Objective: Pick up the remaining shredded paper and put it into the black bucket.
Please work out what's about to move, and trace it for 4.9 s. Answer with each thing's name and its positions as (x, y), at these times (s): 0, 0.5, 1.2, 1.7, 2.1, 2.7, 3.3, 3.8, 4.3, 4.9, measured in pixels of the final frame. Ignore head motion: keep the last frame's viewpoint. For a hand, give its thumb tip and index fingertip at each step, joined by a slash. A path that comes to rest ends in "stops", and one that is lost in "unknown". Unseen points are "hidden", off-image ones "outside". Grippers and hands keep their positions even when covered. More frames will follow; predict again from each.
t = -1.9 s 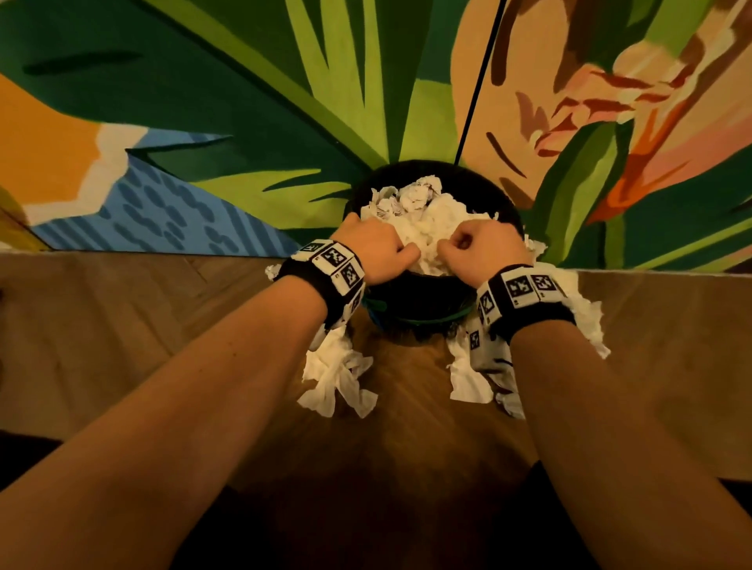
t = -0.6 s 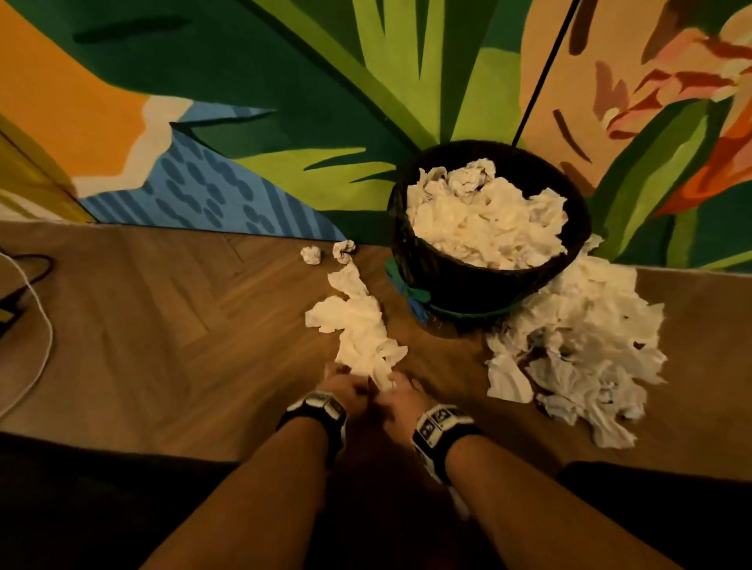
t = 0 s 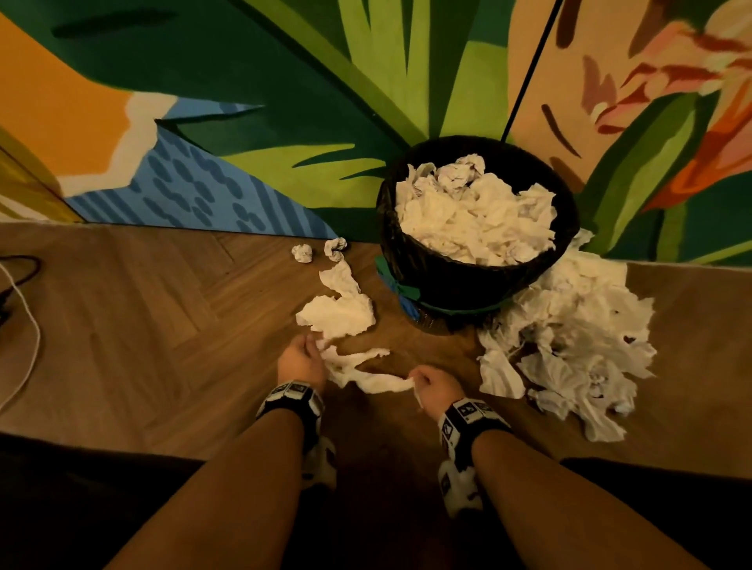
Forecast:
long twisted white tissue strip: (367, 378) (350, 368) (373, 367) (395, 373) hidden hidden hidden hidden hidden hidden
wide white tissue piece: (336, 315) (336, 315) (336, 315) (336, 315) (336, 315) (336, 315) (336, 315) (336, 315) (336, 315) (354, 305)
left hand: (310, 335)/(312, 336) (318, 328)/(315, 342) (346, 372)/(325, 365) (373, 369)/(370, 367) (333, 301)/(348, 297) (439, 217)/(444, 203) (459, 235)/(426, 262) (421, 214)/(431, 225) (333, 316)/(316, 293) (353, 318)/(351, 324)
right hand: (415, 373)/(406, 377) (393, 383)/(369, 374) (404, 356)/(420, 372) (451, 378)/(439, 356) (535, 293)/(526, 309) (529, 218)/(546, 214) (501, 232)/(494, 260) (507, 225)/(501, 225) (347, 275)/(338, 281) (365, 336)/(371, 302)

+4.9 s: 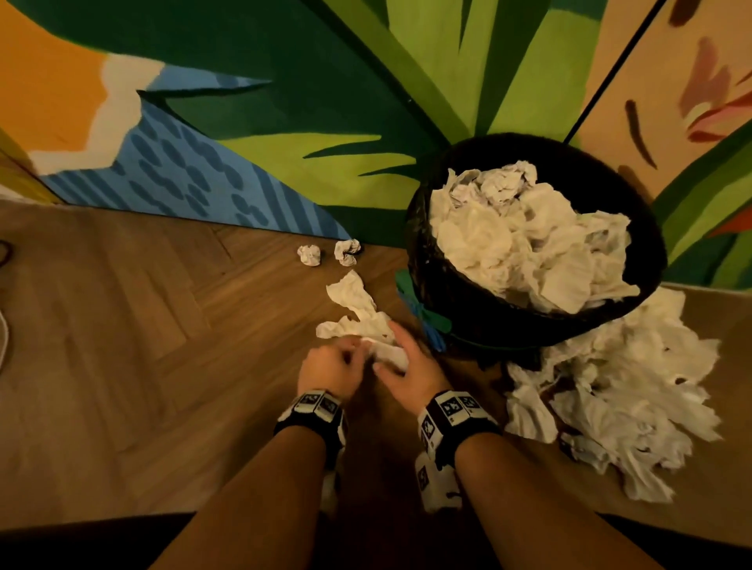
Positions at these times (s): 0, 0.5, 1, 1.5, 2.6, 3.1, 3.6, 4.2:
wide white tissue piece: (374, 343) (353, 356) (352, 380) (370, 401) (588, 318) hidden hidden hidden
torn white tissue scrap: hidden (397, 394) (408, 412) (430, 414) (567, 281) hidden hidden hidden
bow-shaped white tissue piece: (354, 297) (354, 297) (354, 297) (354, 297) (354, 297) (354, 297) (354, 297) (365, 318)
left hand: (365, 340)/(362, 345) (370, 380)/(372, 368) (320, 379)/(331, 367) (361, 385)/(357, 389) (515, 269)/(487, 256) (500, 264)/(464, 296) (352, 151)/(394, 175) (363, 347)/(369, 301)
right hand: (378, 363)/(387, 322) (420, 377)/(426, 380) (427, 394)/(407, 384) (427, 390)/(418, 392) (566, 285)/(563, 276) (548, 283)/(543, 322) (570, 216)/(544, 195) (375, 359)/(364, 323)

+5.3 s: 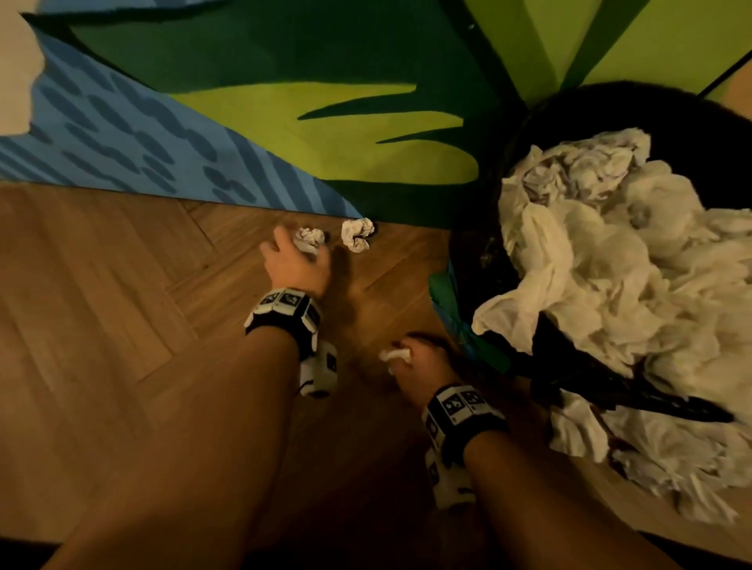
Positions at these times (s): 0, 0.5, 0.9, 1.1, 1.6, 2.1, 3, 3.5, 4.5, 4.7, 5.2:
small crumpled paper ball: (309, 240) (355, 283) (398, 324) (378, 293) (736, 174) hidden hidden hidden hidden hidden hidden
small crumpled paper ball with dark marks: (358, 234) (393, 251) (411, 315) (399, 271) outside hidden hidden hidden hidden hidden hidden
bow-shaped white tissue piece: (396, 355) (470, 405) (567, 413) (608, 387) outside hidden hidden hidden hidden hidden hidden
white tissue strip: (578, 429) (578, 429) (578, 429) (578, 429) (578, 429) (578, 429) (578, 429) (578, 429) (578, 429) (578, 429) (597, 429)
left hand: (323, 245)/(294, 229) (388, 252)/(373, 238) (405, 318)/(405, 309) (386, 261)/(384, 267) (713, 188)/(692, 125) (544, 250)/(531, 251) (614, 273)/(549, 233) (596, 250)/(610, 241) (654, 497)/(654, 456) (578, 489)/(625, 442) (568, 469)/(587, 472)
right hand: (388, 354)/(394, 362) (463, 410)/(461, 412) (532, 401)/(518, 410) (670, 403)/(644, 380) outside (686, 318)/(695, 260) (675, 317)/(683, 238) (666, 306)/(632, 294) (667, 504)/(664, 455) (622, 528)/(633, 458) (604, 504)/(617, 494)

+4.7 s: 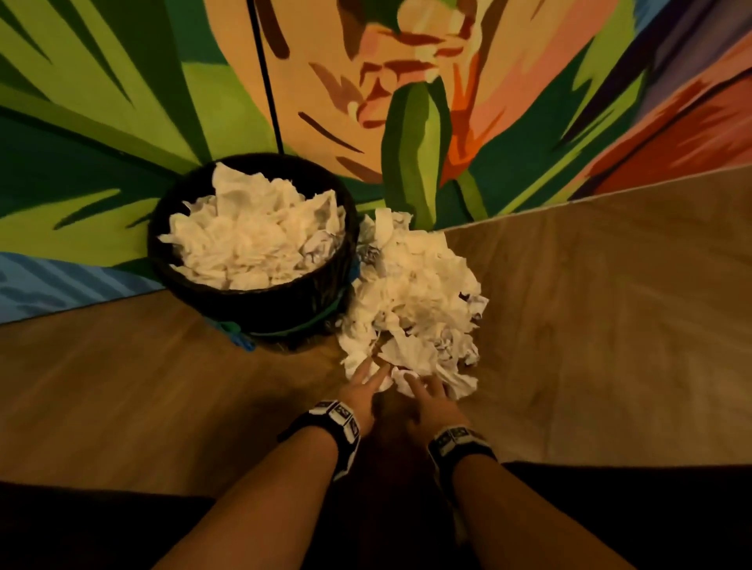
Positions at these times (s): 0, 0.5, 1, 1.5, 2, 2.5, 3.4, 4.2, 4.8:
white tissue strip: (356, 356) (365, 358) (367, 371) (369, 405) (327, 399) (358, 406) (359, 384) (346, 346) (219, 161)
crumpled white tissue scraps: (417, 358) (417, 358) (421, 363) (399, 384) (392, 387) (414, 353) (411, 371) (397, 355) (295, 163)
left hand: (365, 410)/(387, 364) (362, 402)/(367, 395) (358, 415)/(373, 391) (350, 410)/(354, 397) (324, 398)/(332, 393) (343, 373)/(336, 375) (332, 413)/(336, 373) (370, 327)/(376, 348) (217, 173)/(205, 147)
right hand: (407, 424)/(404, 374) (393, 415)/(401, 404) (402, 411)/(398, 388) (401, 412)/(404, 390) (396, 395)/(414, 379) (412, 315)/(416, 313) (397, 387)/(400, 369) (408, 291)/(404, 297) (289, 173)/(302, 160)

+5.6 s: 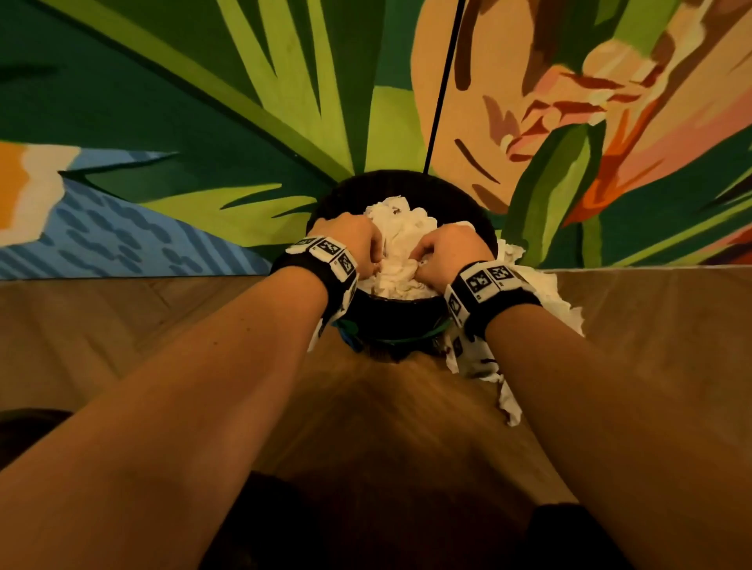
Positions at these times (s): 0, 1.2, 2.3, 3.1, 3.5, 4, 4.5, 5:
small bunch of white paper shreds: hidden hidden hidden (488, 347) (489, 370) (496, 378) (511, 346) (407, 214)
small white paper wad: hidden hidden hidden (588, 332) (584, 333) (578, 334) (572, 334) (474, 211)
left hand: (376, 261)/(371, 264) (400, 278)/(387, 240) (494, 363)/(492, 340) (489, 337)/(474, 354) (476, 381)/(488, 380) (497, 382)/(490, 374) (513, 344)/(517, 346) (402, 212)/(405, 191)
right hand: (419, 270)/(411, 266) (434, 270)/(413, 251) (554, 372)/(547, 361) (573, 326)/(574, 325) (519, 386)/(521, 406) (495, 434)/(499, 430) (549, 331)/(559, 324) (468, 218)/(475, 196)

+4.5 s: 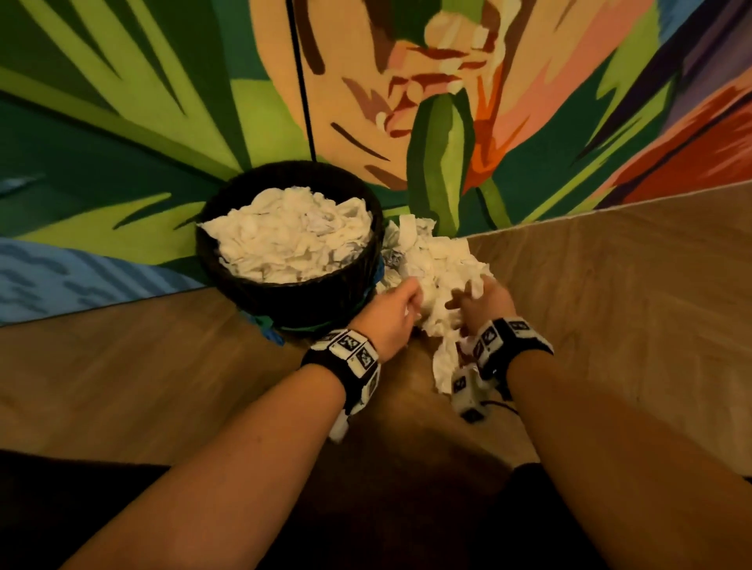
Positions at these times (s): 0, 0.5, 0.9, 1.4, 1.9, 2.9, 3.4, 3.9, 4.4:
small bunch of white paper shreds: (411, 308) (278, 199) hidden hidden hidden hidden hidden hidden hidden
small white paper wad: (475, 288) (338, 185) hidden hidden hidden hidden hidden hidden hidden
long ragged white tissue strip: (445, 364) (445, 364) (445, 364) (445, 364) (445, 364) (419, 380) (438, 375) (425, 382) (388, 375)
narrow white paper shred: hidden hidden hidden hidden hidden (481, 344) (469, 350) (468, 353) (451, 360)
left hand: (414, 305)/(416, 306) (272, 198)/(272, 177) (275, 256)/(257, 287) (272, 241)/(262, 276) (419, 250)/(401, 277) (411, 395)/(414, 390) (421, 386)/(445, 363) (410, 390)/(419, 374) (382, 384)/(383, 369)
right hand: (453, 289)/(464, 281) (335, 193)/(334, 171) (294, 262)/(325, 283) (295, 264)/(320, 287) (444, 238)/(434, 239) (457, 363)/(461, 364) (471, 362)/(462, 354) (475, 352)/(484, 358) (474, 341)/(468, 353)

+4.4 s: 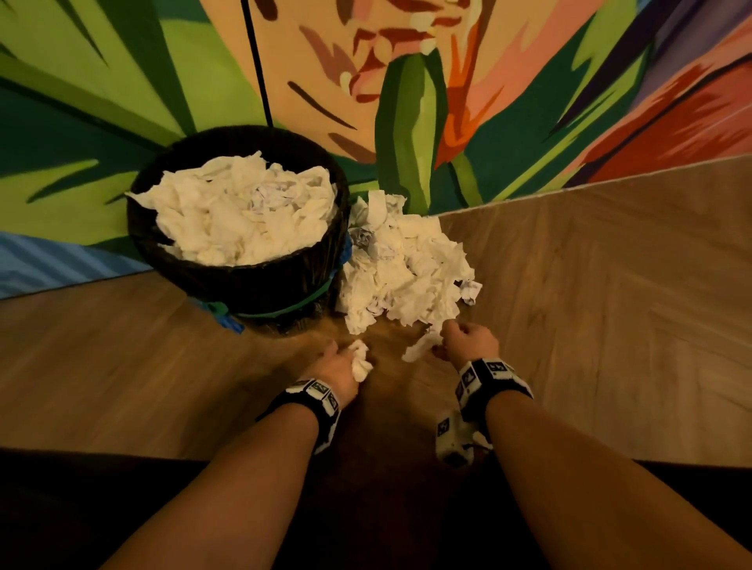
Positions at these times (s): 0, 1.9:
left hand: (352, 370)/(353, 353) (246, 238)/(228, 247)
right hand: (446, 323)/(440, 336) (263, 231)/(296, 258)

